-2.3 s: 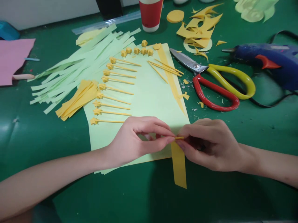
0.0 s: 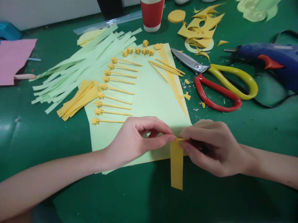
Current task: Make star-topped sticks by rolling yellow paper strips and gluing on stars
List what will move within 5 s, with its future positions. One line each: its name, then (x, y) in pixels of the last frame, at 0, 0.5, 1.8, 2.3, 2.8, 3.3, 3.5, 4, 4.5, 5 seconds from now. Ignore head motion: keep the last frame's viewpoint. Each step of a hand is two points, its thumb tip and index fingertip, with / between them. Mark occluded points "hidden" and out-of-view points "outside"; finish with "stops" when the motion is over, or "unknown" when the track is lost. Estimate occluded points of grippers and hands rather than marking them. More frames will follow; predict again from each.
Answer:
yellow paper strip: (177, 162) (179, 161) (173, 165) (168, 170) (196, 149) (223, 183) (219, 169) (184, 149) (185, 150) (185, 147)
left hand: (176, 137)/(175, 141) (175, 138)/(178, 144) (176, 143)/(177, 146) (178, 157)/(171, 156) (173, 127)/(170, 137) (174, 141)/(184, 148) (175, 139)/(184, 141) (171, 134)/(185, 134) (177, 137)/(180, 138) (175, 134)/(178, 137)
right hand: (180, 145)/(200, 154) (180, 143)/(198, 153) (180, 147)/(201, 158) (182, 154)/(184, 161) (184, 132)/(206, 143) (180, 129)/(188, 149) (174, 146)/(167, 137) (174, 137)/(176, 143) (171, 145)/(180, 146) (174, 135)/(184, 145)

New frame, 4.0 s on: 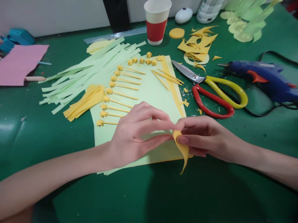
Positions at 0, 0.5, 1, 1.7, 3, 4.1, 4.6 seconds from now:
yellow paper strip: (183, 149) (184, 151) (184, 148) (184, 153) (178, 160) (173, 165) (179, 160)
left hand: (173, 136)/(185, 136) (178, 138)/(180, 140) (176, 136)/(178, 139) (173, 137)/(180, 139) (177, 143)/(175, 145) (179, 152)/(168, 151) (176, 141)/(179, 144)
right hand: (175, 138)/(176, 144) (172, 146)/(180, 147) (175, 137)/(184, 147) (176, 138)/(183, 145) (181, 146)/(183, 152) (181, 150)/(178, 152) (182, 143)/(186, 150)

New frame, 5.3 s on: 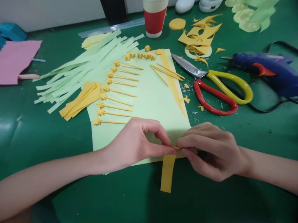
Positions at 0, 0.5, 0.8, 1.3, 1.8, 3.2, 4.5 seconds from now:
yellow paper strip: (168, 168) (159, 169) (155, 173) (156, 179) (166, 165) (162, 156) (163, 160)
left hand: (180, 153)/(169, 152) (177, 159)/(167, 155) (178, 164)/(165, 157) (180, 168)/(163, 166) (180, 143)/(176, 152) (174, 139)/(176, 143) (178, 148)/(176, 151)
right hand: (185, 150)/(180, 155) (179, 157)/(175, 158) (176, 158)/(174, 162) (177, 159)/(179, 166) (181, 141)/(181, 150) (176, 133)/(176, 138) (179, 137)/(179, 142)

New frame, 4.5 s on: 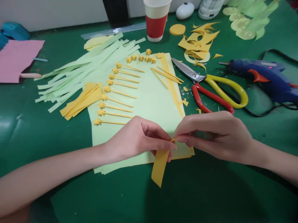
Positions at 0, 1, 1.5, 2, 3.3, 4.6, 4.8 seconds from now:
yellow paper strip: (162, 160) (166, 159) (175, 153) (176, 151) (169, 159) (174, 162) (178, 149)
left hand: (176, 149)/(174, 152) (181, 148)/(178, 153) (176, 150)/(181, 156) (176, 148)/(184, 149) (178, 150)/(183, 160) (185, 160)/(186, 173) (183, 162)/(177, 163)
right hand: (177, 139)/(177, 144) (178, 137)/(179, 140) (180, 140)/(182, 132) (182, 138)/(188, 140) (180, 145)/(179, 147) (188, 147)/(184, 153) (185, 153)/(180, 140)

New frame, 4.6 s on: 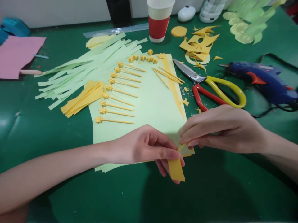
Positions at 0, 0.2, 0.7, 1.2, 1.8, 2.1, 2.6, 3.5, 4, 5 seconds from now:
yellow paper strip: (176, 159) (180, 147) (182, 142) (179, 129) (160, 133) (158, 133) (158, 133) (172, 131) (179, 128) (182, 120)
left hand: (186, 157)/(188, 170) (185, 159)/(179, 160) (187, 156)/(185, 159) (180, 149)/(188, 149) (178, 147)/(185, 143) (175, 141)/(188, 142) (176, 140)/(181, 144) (171, 131)/(168, 139) (169, 126)/(168, 141) (164, 119)/(159, 127)
right hand: (189, 145)/(185, 150) (187, 150)/(182, 138) (179, 140)/(183, 145) (181, 117)/(179, 113) (175, 146)/(178, 159) (182, 142)/(179, 156) (176, 138)/(176, 151) (179, 133)/(170, 135) (191, 131)/(185, 128) (198, 124)/(198, 120)

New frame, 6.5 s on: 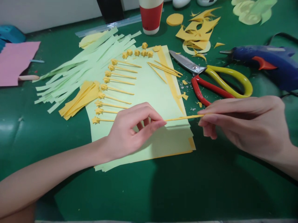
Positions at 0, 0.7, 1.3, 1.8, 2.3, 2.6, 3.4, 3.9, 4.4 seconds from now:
yellow paper strip: (184, 118) (183, 114) (183, 126) (188, 114) (188, 116) (189, 114) (185, 121) (181, 131) (184, 127)
left hand: (166, 125)/(161, 131) (165, 120)/(160, 130) (169, 133)/(171, 132) (161, 118)/(163, 132) (166, 120)/(168, 133) (163, 122)/(164, 127) (166, 119)/(159, 142) (169, 139)/(180, 141) (168, 128)/(167, 142)
right hand: (202, 118)/(200, 115) (206, 115)/(208, 112) (199, 129)/(197, 127) (213, 111)/(215, 106) (207, 116)/(211, 111) (207, 114)/(212, 110) (208, 124)/(208, 119) (191, 133)/(191, 137) (197, 130)/(196, 127)

